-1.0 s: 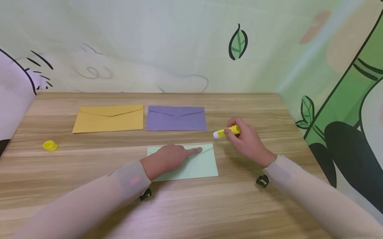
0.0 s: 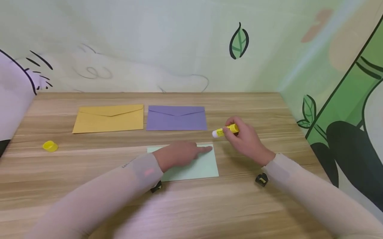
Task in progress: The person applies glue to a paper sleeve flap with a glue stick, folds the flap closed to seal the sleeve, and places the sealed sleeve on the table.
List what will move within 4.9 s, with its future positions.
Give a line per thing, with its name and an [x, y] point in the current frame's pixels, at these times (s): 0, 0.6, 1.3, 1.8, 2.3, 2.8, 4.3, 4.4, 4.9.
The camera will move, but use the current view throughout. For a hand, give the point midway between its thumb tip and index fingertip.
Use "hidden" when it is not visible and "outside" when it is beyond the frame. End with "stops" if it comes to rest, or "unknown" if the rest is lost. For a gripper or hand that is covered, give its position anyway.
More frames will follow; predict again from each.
mint green envelope: [183, 165] [183, 165] [183, 165] [183, 165] [181, 163] [190, 162] [205, 158] [209, 157] [228, 153]
yellow glue stick: [226, 131] [226, 131] [223, 129] [216, 130] [215, 130] [219, 124] [221, 125] [222, 125] [224, 122]
left hand: [201, 150] [201, 149] [176, 150] [157, 159] [156, 163] [165, 161] [180, 157] [184, 156] [202, 152]
right hand: [221, 128] [219, 127] [217, 127] [211, 130] [211, 130] [216, 124] [218, 125] [219, 125] [221, 124]

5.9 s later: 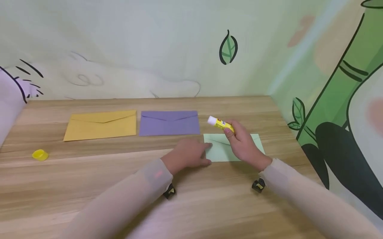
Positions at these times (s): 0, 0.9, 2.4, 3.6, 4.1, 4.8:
mint green envelope: [232, 148] [236, 130] [229, 124] stops
yellow glue stick: [221, 124] [223, 122] [225, 117] [176, 159] [174, 170] [172, 174]
left hand: [208, 150] [211, 134] [211, 125] [178, 160] [177, 170] [176, 174]
right hand: [218, 125] [219, 123] [220, 122] [173, 168] [172, 172] [175, 178]

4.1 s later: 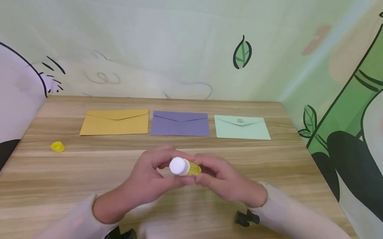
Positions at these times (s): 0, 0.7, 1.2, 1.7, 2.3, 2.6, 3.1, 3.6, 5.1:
yellow glue stick: [188, 168] [186, 171] [186, 167] [186, 173] [186, 167] [181, 162] [188, 162] [196, 157] [198, 155]
yellow glue stick cap: [57, 147] [57, 147] [57, 147] [57, 147] [57, 147] [57, 147] [57, 147] [57, 147] [71, 141]
left hand: [191, 168] [190, 172] [190, 166] [192, 173] [189, 170] [184, 164] [190, 161] [123, 149] [83, 141]
right hand: [186, 170] [189, 176] [186, 164] [186, 171] [183, 164] [182, 165] [180, 162] [188, 159] [191, 157]

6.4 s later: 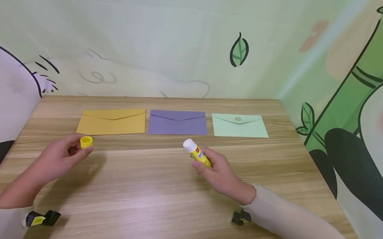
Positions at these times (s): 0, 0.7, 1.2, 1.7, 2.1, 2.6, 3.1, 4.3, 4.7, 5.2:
yellow glue stick: [198, 154] [193, 154] [188, 157] [181, 163] [181, 166] [181, 172] [180, 173] [169, 181] [150, 181] [90, 151]
yellow glue stick cap: [86, 142] [107, 150] [138, 159] [154, 164] [156, 165] [157, 171] [158, 170] [153, 179] [142, 174] [79, 144]
left hand: [97, 145] [117, 147] [144, 161] [160, 166] [161, 165] [162, 168] [166, 168] [162, 177] [149, 170] [93, 144]
right hand: [190, 157] [186, 157] [182, 158] [180, 163] [179, 165] [179, 170] [176, 172] [166, 179] [163, 180] [184, 176]

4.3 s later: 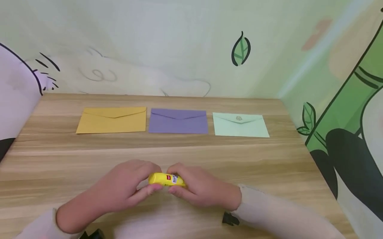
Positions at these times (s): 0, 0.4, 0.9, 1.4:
yellow glue stick: [169, 180] [151, 180] [91, 150] [65, 149]
yellow glue stick cap: [155, 179] [143, 173] [79, 143] [53, 141]
left hand: [162, 176] [150, 169] [94, 142] [68, 137]
right hand: [167, 178] [163, 179] [185, 175] [194, 172]

